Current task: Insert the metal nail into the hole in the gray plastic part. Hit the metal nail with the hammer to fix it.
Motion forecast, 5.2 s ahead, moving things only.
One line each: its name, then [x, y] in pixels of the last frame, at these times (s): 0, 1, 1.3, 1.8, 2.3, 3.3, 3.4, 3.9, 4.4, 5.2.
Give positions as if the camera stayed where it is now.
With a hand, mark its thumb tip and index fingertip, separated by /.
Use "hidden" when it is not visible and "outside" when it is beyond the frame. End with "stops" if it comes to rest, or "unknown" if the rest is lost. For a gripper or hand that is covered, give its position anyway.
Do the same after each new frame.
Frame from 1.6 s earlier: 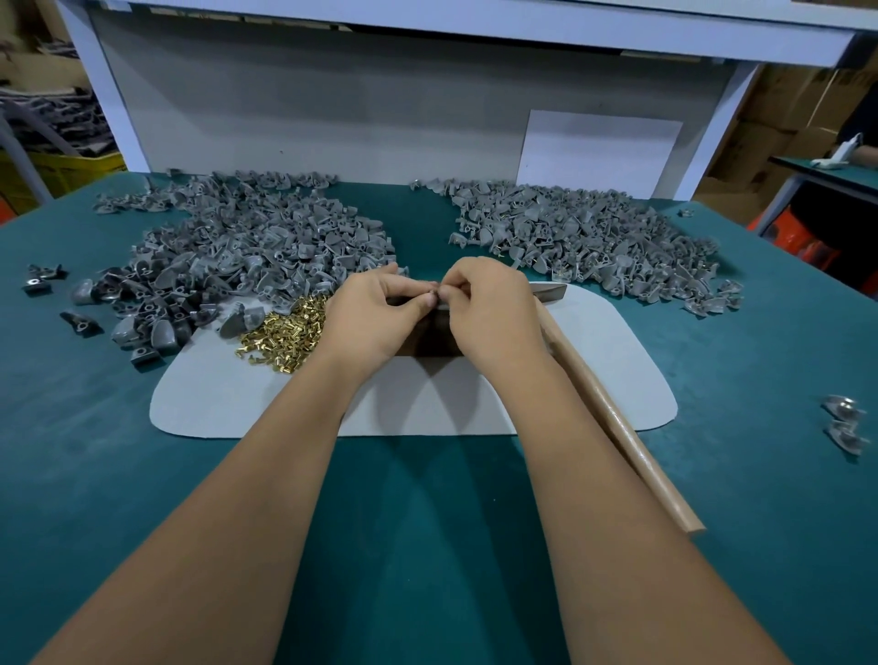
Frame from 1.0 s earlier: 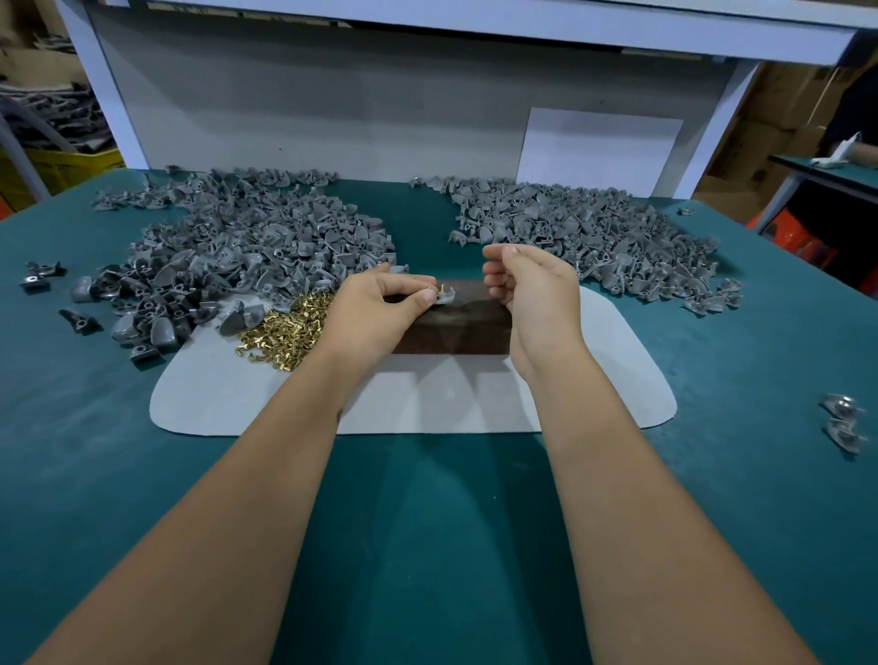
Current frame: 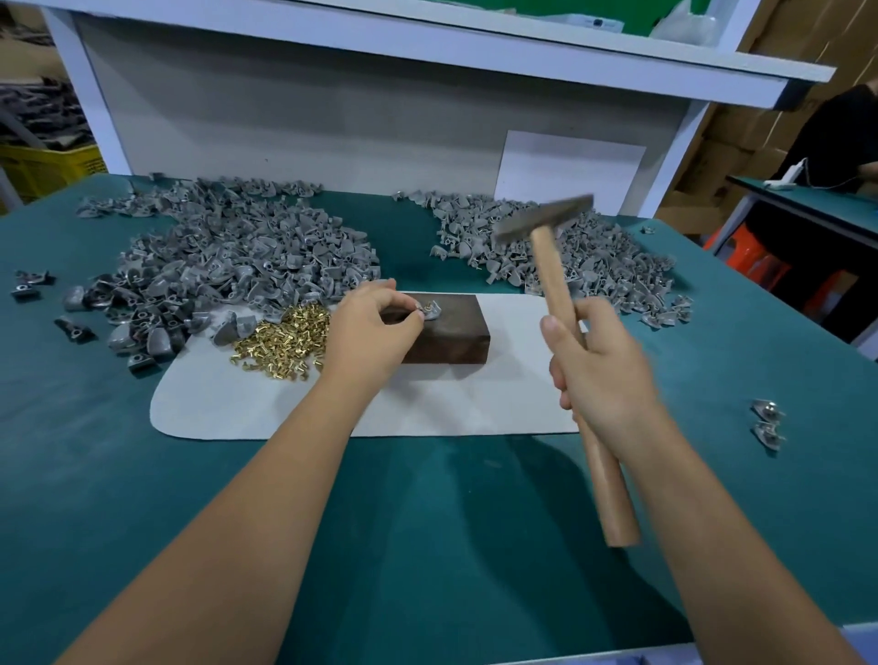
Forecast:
wooden-handled hammer: [576, 363] [552, 360] [558, 358] [551, 359] [565, 328] [566, 327] [561, 356] [565, 344] [551, 383] hidden
gray plastic part: [429, 311] [428, 311] [426, 313] [425, 313] [425, 312] [426, 310] [425, 312] [425, 307] [433, 295] [435, 284]
small brass nail: [432, 306] hidden hidden hidden hidden hidden hidden hidden [435, 287] [438, 281]
left hand: [418, 312]/[422, 308] [421, 312]/[428, 308] [420, 312]/[426, 307] [420, 311]/[422, 308] [421, 305]/[419, 314] [422, 305]/[421, 311] [422, 304]/[421, 310] [421, 299]/[422, 309] [423, 290]/[431, 290] [426, 288]/[429, 281]
right hand: [546, 316]/[554, 327] [510, 329]/[500, 276] [512, 334]/[494, 283] [514, 325]/[493, 276] [530, 300]/[518, 245] [526, 295]/[514, 239] [511, 314]/[492, 260] [537, 300]/[550, 328] [520, 339]/[528, 365] [452, 288]/[444, 264]

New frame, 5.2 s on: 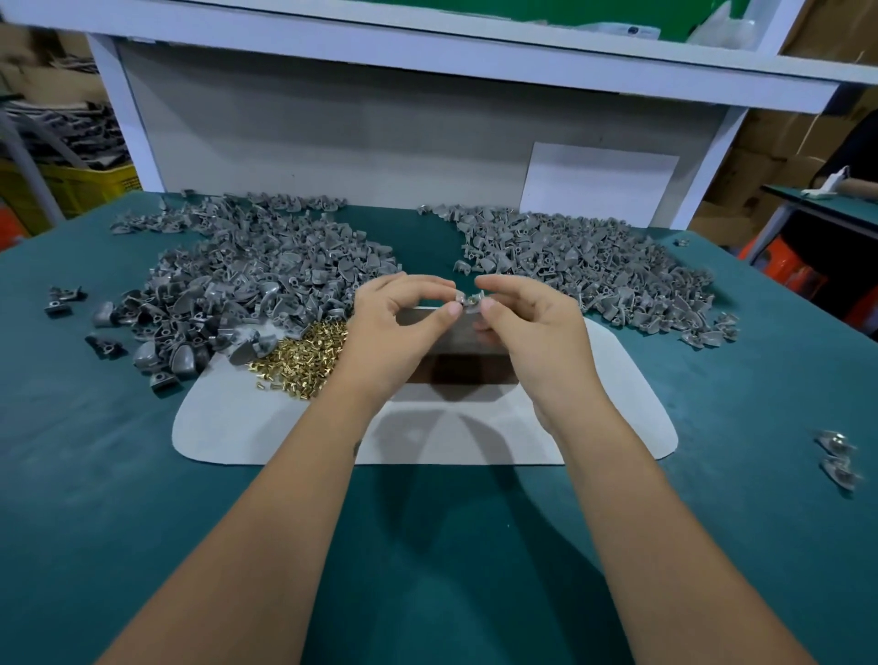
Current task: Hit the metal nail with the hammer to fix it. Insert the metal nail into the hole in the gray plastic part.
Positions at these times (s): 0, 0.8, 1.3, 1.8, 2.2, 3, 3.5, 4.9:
gray plastic part: [469, 302] hidden hidden [637, 345] stops
gray plastic part: hidden hidden hidden hidden hidden [341, 302] [370, 300] [435, 339]
left hand: [456, 304]/[459, 297] [436, 299]/[448, 292] [423, 290]/[440, 283] [315, 321]/[327, 302] [307, 324]/[312, 312] [327, 280]/[340, 275] [368, 297]/[360, 276] [428, 302]/[432, 310]
right hand: [484, 304]/[476, 280] [615, 324]/[619, 327] [665, 286]/[650, 262] [411, 338]/[397, 323] [387, 354]/[374, 342] [342, 382]/[335, 385] [394, 326]/[378, 311] [485, 305]/[475, 302]

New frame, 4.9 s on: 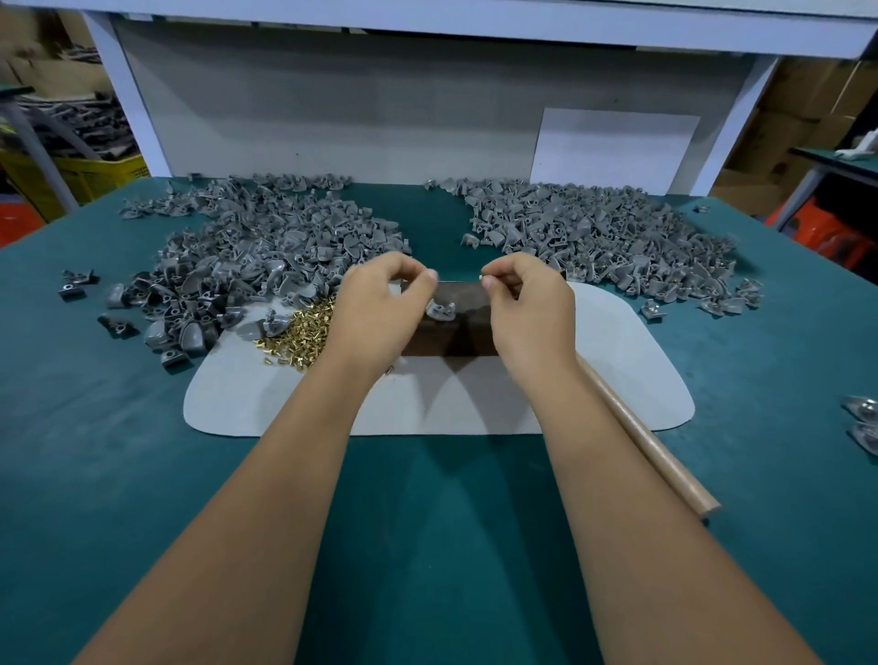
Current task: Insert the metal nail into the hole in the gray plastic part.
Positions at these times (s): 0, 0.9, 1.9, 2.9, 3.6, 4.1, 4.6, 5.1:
gray plastic part: [440, 311] [446, 302] [444, 282] [448, 280] [450, 285] [448, 285] [454, 285] [459, 303]
small brass nail: [481, 277] [449, 294] hidden [452, 279] hidden hidden hidden [462, 298]
left hand: [432, 273]/[436, 281] [439, 302]/[447, 284] [438, 294]/[438, 266] [445, 295]/[442, 273] [450, 303]/[449, 288] [447, 300]/[446, 287] [444, 289]/[444, 272] [448, 303]/[448, 282]
right hand: [491, 275]/[480, 272] [454, 295]/[447, 296] [467, 277]/[461, 277] [460, 275]/[453, 279] [459, 284]/[453, 283] [457, 286]/[449, 286] [468, 289]/[462, 250] [473, 298]/[463, 260]

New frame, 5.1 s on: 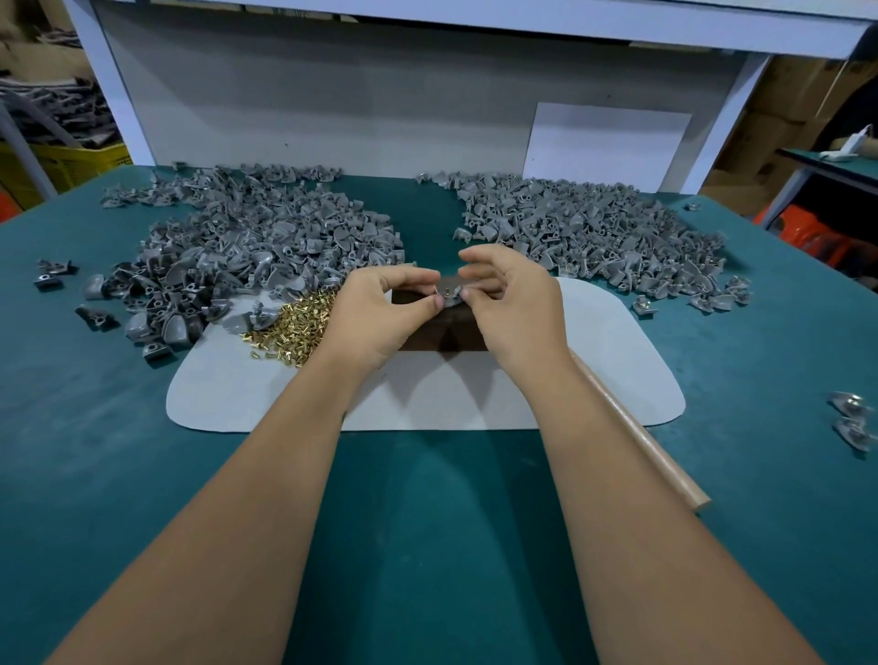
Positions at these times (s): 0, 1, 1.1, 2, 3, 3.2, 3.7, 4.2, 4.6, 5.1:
right hand: [466, 293]/[455, 254] [455, 298]/[450, 267] [464, 293]/[448, 266] [444, 283]/[442, 292] [460, 276]/[447, 284] [487, 259]/[462, 262] [489, 258]/[463, 262] [445, 278]/[445, 288] [442, 275]/[445, 288] [445, 268]/[445, 285]

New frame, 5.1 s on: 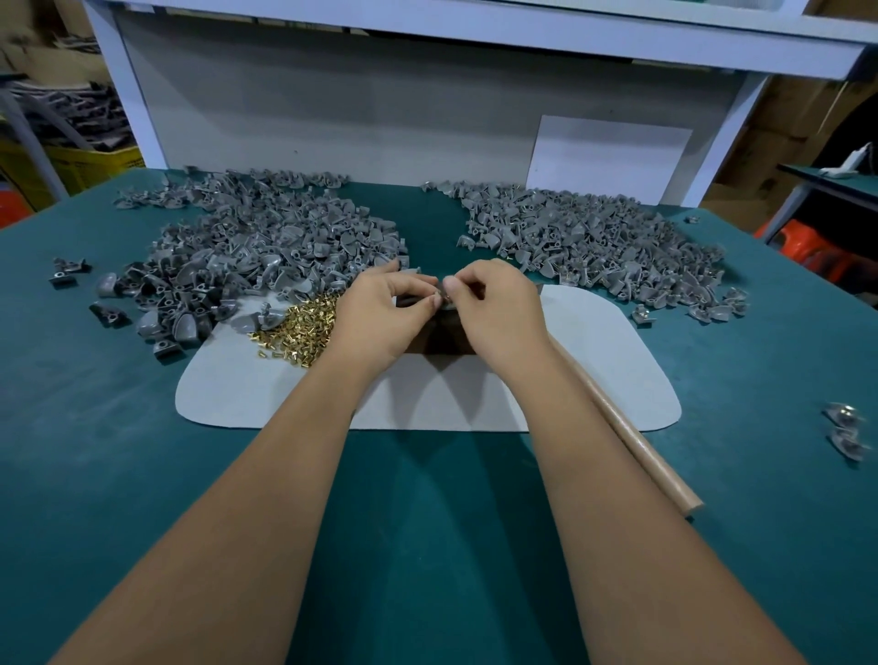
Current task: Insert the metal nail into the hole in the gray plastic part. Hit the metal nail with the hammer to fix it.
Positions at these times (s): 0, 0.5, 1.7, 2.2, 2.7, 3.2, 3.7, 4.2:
wooden-handled hammer: [601, 395] [589, 393] [616, 360] [616, 328] [614, 334] [602, 359] [610, 326] [601, 293]
right hand: [448, 273]/[448, 289] [534, 351]/[562, 361] [550, 307]/[540, 261] [558, 285]/[547, 235] [549, 281]/[537, 234] [542, 300]/[530, 252] [551, 275]/[537, 226] [555, 236]/[554, 193]

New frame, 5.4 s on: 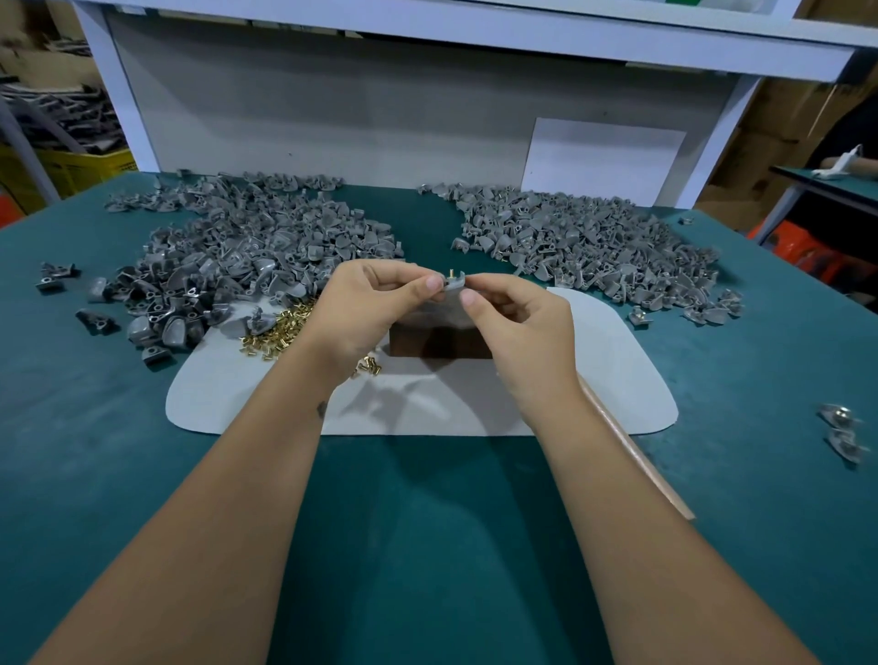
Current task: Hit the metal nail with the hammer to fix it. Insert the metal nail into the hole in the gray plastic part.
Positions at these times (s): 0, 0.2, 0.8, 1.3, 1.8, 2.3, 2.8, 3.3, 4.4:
gray plastic part: [454, 282] [454, 282] [451, 283] [457, 285] [458, 288] [559, 314] [645, 335] stops
left hand: [441, 282]/[447, 280] [440, 279]/[447, 280] [439, 281]/[445, 272] [443, 285]/[452, 283] [448, 289]/[455, 285] [448, 276]/[462, 275] [422, 262]/[442, 267] [307, 280]/[318, 261] [305, 301]/[320, 278]
right hand: [462, 293]/[461, 275] [467, 291]/[464, 277] [464, 290]/[463, 278] [466, 289]/[464, 281] [469, 288]/[467, 274] [642, 283]/[639, 298] [734, 300]/[722, 302] [409, 315]/[411, 270] [362, 360]/[355, 355]

